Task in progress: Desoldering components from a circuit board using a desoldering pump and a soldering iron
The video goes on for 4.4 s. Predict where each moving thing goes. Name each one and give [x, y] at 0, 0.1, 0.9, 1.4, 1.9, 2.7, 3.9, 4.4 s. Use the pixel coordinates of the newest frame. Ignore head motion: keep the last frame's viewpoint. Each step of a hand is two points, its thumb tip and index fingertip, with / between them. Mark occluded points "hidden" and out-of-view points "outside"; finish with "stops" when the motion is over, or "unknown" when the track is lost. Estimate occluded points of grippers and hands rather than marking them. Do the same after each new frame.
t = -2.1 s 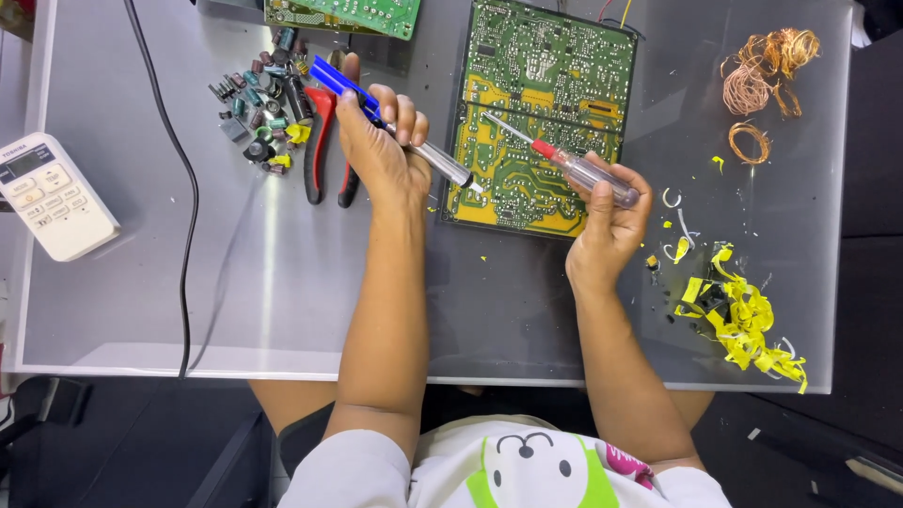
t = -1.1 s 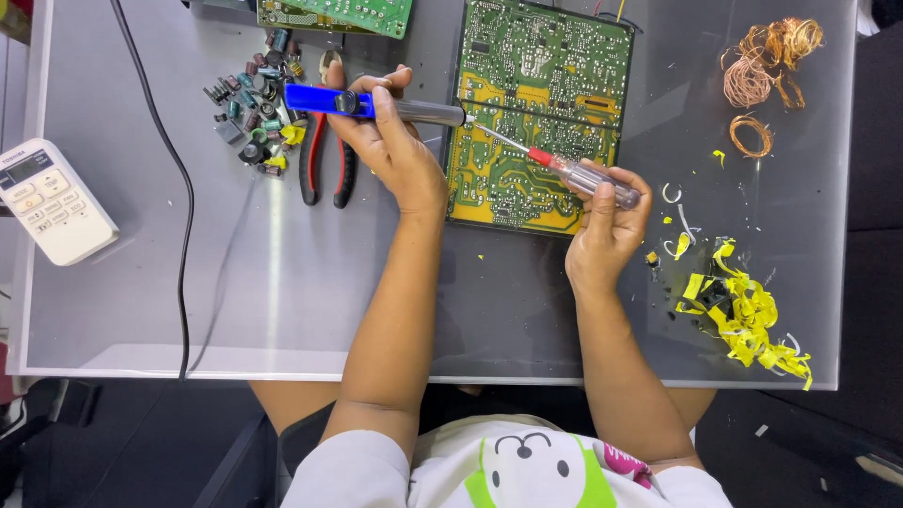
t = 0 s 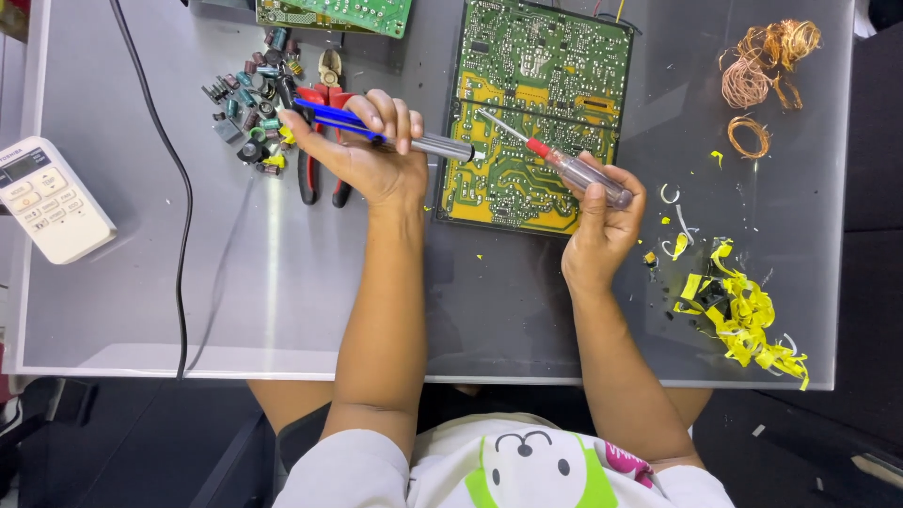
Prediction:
blue and silver desoldering pump: [384, 131] [391, 129] [362, 111] [394, 101] [373, 112] [390, 126] [392, 106] [378, 109]
screwdriver with clear and red handle: [556, 158] [557, 158] [555, 160] [555, 159] [555, 163] [548, 163] [555, 162] [595, 168]
left hand: [284, 124]/[380, 135] [303, 103]/[378, 111] [352, 98]/[309, 72] [406, 92]/[357, 58] [336, 104]/[344, 72] [348, 93]/[345, 57] [401, 96]/[356, 57] [311, 108]/[376, 78]
right hand: [597, 187]/[608, 175] [597, 188]/[609, 175] [596, 189]/[606, 177] [596, 188]/[606, 176] [597, 190]/[608, 178] [592, 189]/[602, 177] [598, 189]/[608, 177] [652, 186]/[655, 175]

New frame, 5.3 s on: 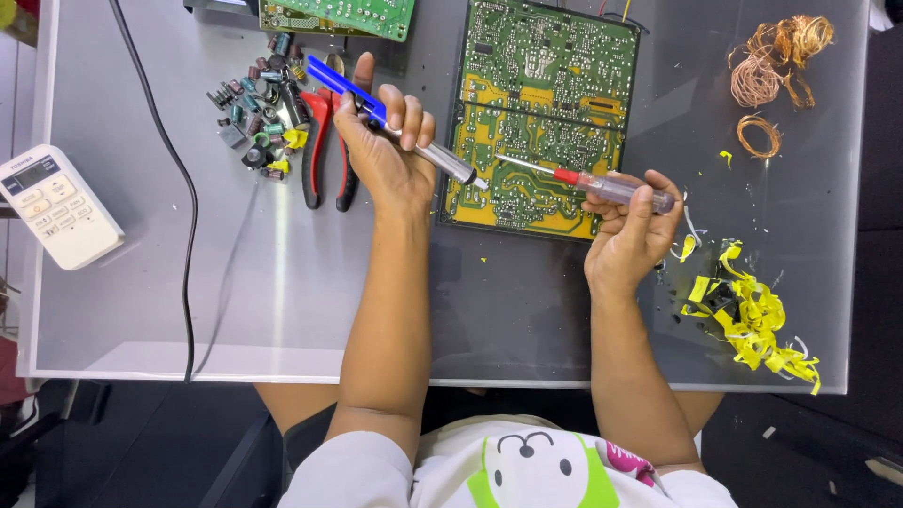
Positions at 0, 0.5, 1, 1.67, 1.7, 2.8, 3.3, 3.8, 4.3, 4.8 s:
blue and silver desoldering pump: [395, 124] [393, 115] [435, 109] [393, 111] [397, 112] [388, 126] [392, 127] [416, 105] [410, 111] [401, 136]
left hand: [352, 93]/[372, 57] [369, 97]/[379, 63] [456, 102]/[431, 59] [342, 103]/[383, 62] [334, 109]/[390, 72] [355, 102]/[379, 74] [359, 100]/[389, 78] [433, 100]/[416, 60] [408, 89]/[406, 61] [331, 106]/[400, 132]

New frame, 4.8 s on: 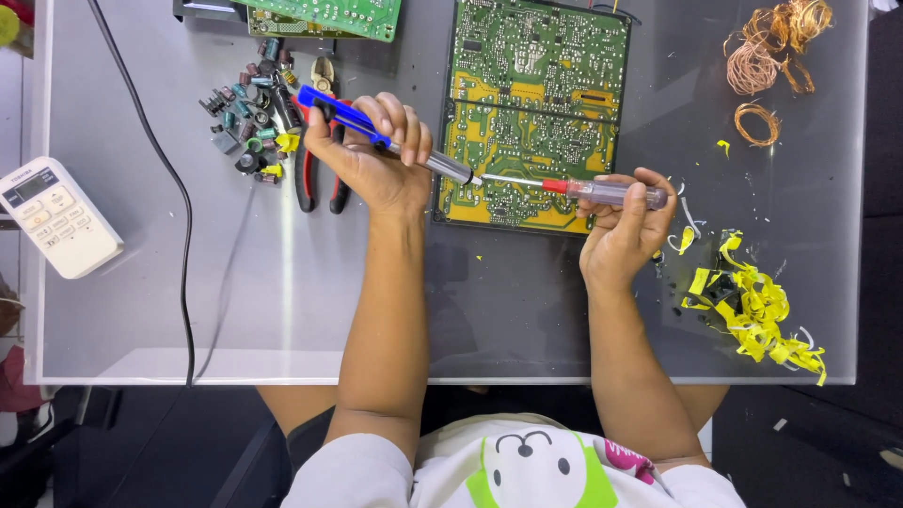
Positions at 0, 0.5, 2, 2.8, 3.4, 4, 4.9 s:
blue and silver desoldering pump: [388, 137] [391, 132] [402, 115] [406, 134] [407, 127] [419, 128] [397, 115]
left hand: [317, 109]/[386, 133] [353, 105]/[362, 74] [389, 94]/[388, 63] [368, 104]/[382, 79] [381, 106]/[383, 76] [401, 103]/[399, 76] [392, 101]/[361, 73]

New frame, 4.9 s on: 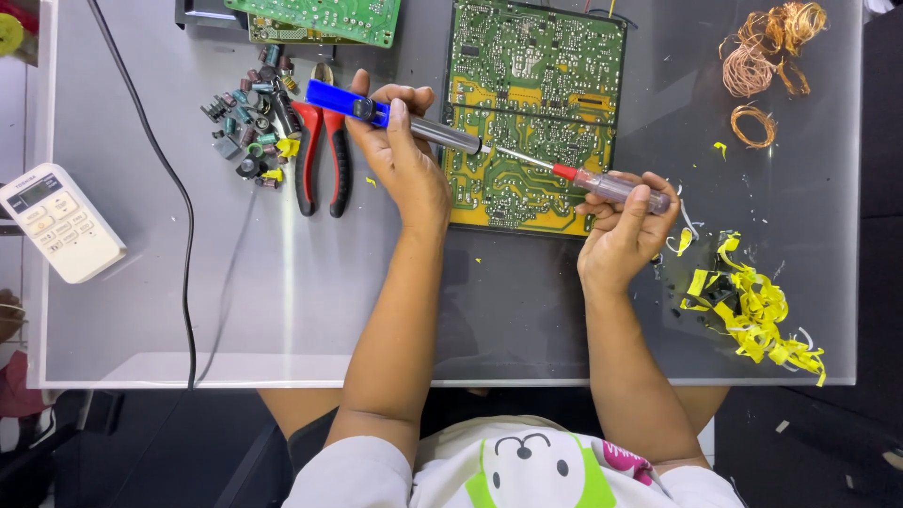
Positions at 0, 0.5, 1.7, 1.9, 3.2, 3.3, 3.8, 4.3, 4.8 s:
screwdriver with clear and red handle: [583, 178] [588, 173] [616, 193] [622, 192] [620, 181] [620, 182] [626, 167] [613, 128] [618, 128]
left hand: [393, 106]/[362, 79] [398, 104]/[364, 74] [401, 109]/[365, 78] [403, 109]/[365, 77] [403, 108]/[394, 77] [406, 109]/[401, 81] [408, 108]/[393, 76] [401, 105]/[369, 73] [385, 92]/[353, 73]
right hand: [646, 192]/[646, 182] [649, 189]/[652, 179] [673, 217]/[672, 210] [678, 218]/[676, 210] [666, 197]/[678, 192] [667, 197]/[678, 191] [675, 180]/[685, 174] [662, 125]/[677, 122] [674, 131]/[684, 126]

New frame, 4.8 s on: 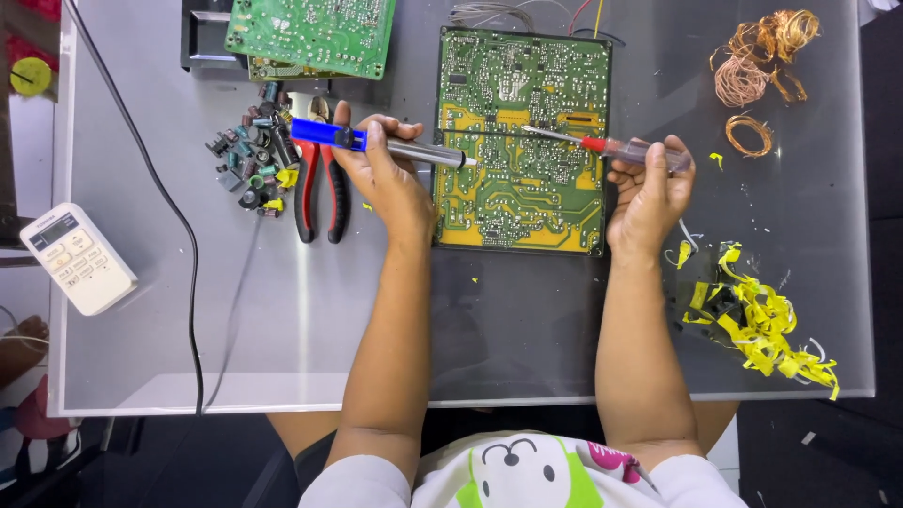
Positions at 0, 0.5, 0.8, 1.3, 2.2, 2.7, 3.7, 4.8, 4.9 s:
blue and silver desoldering pump: [382, 145] [390, 134] [385, 131] [391, 110] stops
screwdriver with clear and red handle: [607, 145] [598, 144] [610, 145] [598, 142] [619, 134] [618, 131] [612, 136] [604, 146] [603, 147]
left hand: [372, 126]/[342, 109] [374, 116]/[347, 101] [365, 114]/[343, 98] [376, 97]/[352, 80] [388, 97]/[369, 75] stops

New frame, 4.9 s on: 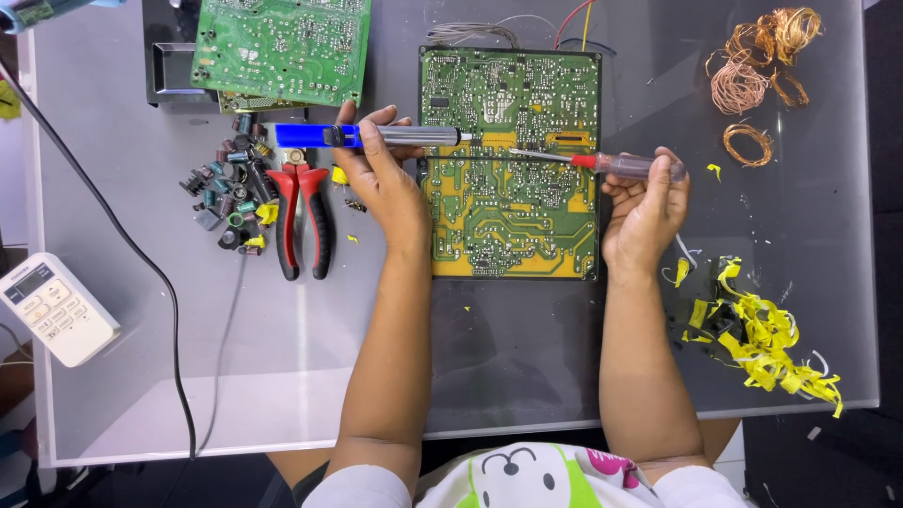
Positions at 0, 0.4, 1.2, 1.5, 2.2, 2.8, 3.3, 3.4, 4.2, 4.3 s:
screwdriver with clear and red handle: [597, 162] [600, 165] [603, 174] [595, 173] [606, 175] [649, 174] [645, 178] [648, 179] [640, 183] [639, 182]
right hand: [668, 162]/[662, 153] [670, 163]/[664, 154] [675, 165]/[669, 156] [665, 163]/[660, 154] [680, 167]/[677, 156] [717, 171]/[724, 165] [708, 168]/[716, 161] stops

